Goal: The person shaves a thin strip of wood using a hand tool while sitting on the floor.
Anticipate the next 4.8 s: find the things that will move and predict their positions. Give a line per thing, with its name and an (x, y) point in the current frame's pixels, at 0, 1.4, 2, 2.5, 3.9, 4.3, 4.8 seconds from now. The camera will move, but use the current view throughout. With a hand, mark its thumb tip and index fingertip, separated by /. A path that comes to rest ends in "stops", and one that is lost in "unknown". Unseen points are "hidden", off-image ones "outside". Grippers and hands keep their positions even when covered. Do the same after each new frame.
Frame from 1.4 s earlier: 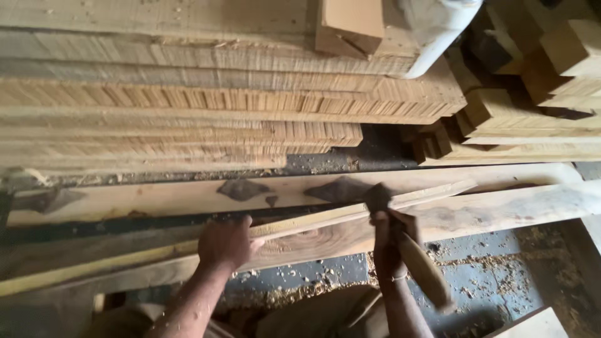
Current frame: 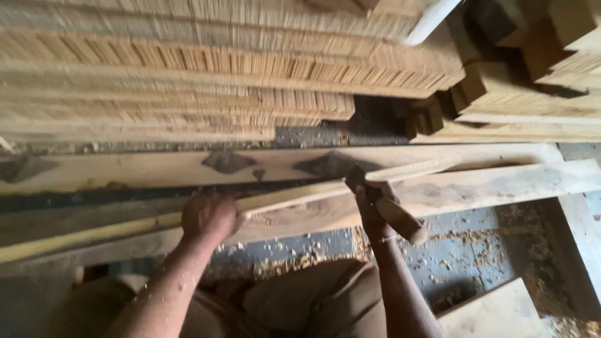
wide chisel with wooden handle: (386, 207) (423, 212) (398, 206) (409, 204) (405, 201) (432, 212) (429, 203)
left hand: (246, 215)/(234, 206) (250, 218)/(230, 207) (296, 217)/(281, 199) (292, 194)/(284, 193) (290, 197)/(285, 192) (295, 198)/(286, 190) (292, 190)/(290, 183)
right hand: (368, 188)/(375, 182) (392, 184)/(400, 178) (380, 191)/(387, 185) (379, 185)/(385, 177) (387, 182)/(395, 177) (385, 182)/(391, 177) (401, 177)/(407, 172)

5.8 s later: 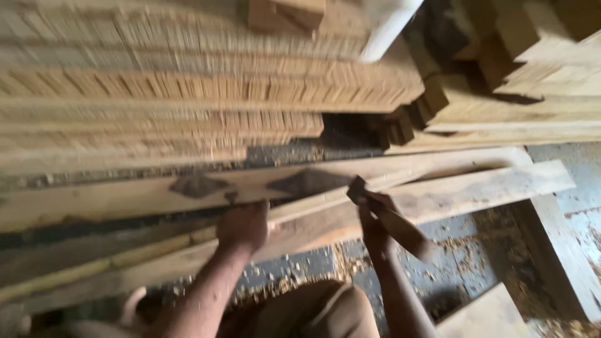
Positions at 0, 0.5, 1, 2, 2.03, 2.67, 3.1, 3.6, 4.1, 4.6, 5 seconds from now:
wide chisel with wooden handle: (388, 219) (373, 217) (363, 229) (365, 235) (354, 225) (373, 234) (348, 226) (335, 230) (349, 223) (354, 224) (393, 224)
left hand: (263, 206)/(257, 197) (260, 216)/(258, 206) (244, 225)/(237, 222) (245, 227)/(238, 214) (245, 226)/(237, 218) (247, 225)/(239, 209) (248, 229)/(241, 216) (251, 226)/(245, 212) (246, 228)/(240, 220) (245, 230)/(238, 216) (246, 225)/(236, 218)
right hand: (364, 198)/(369, 192) (358, 204)/(365, 199) (345, 212)/(350, 206) (337, 210)/(342, 199) (329, 214)/(334, 202) (334, 205)/(340, 197) (326, 211)/(330, 200) (315, 214)/(318, 202) (328, 209)/(334, 200) (333, 205)/(338, 198) (358, 199)/(363, 192)

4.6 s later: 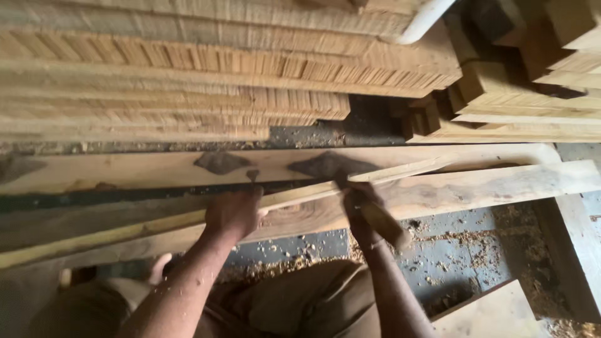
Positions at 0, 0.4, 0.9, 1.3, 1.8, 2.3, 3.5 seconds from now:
wide chisel with wooden handle: (372, 211) (412, 213) (419, 201) (408, 205) (483, 208) (468, 196) (508, 194)
long thin wood strip: (234, 210) (236, 203) (239, 207) (239, 212) (239, 212) (242, 208) (246, 219)
left hand: (263, 209)/(257, 196) (265, 205)/(255, 197) (265, 207)/(254, 194) (263, 214)/(256, 206) (261, 219)/(250, 209) (259, 218)/(261, 192) (330, 202)/(327, 188)
right hand: (352, 191)/(358, 184) (378, 186)/(383, 180) (387, 177)/(393, 172) (393, 186)/(401, 181) (462, 178)/(472, 177) (452, 176)/(457, 175) (482, 170)/(494, 165)

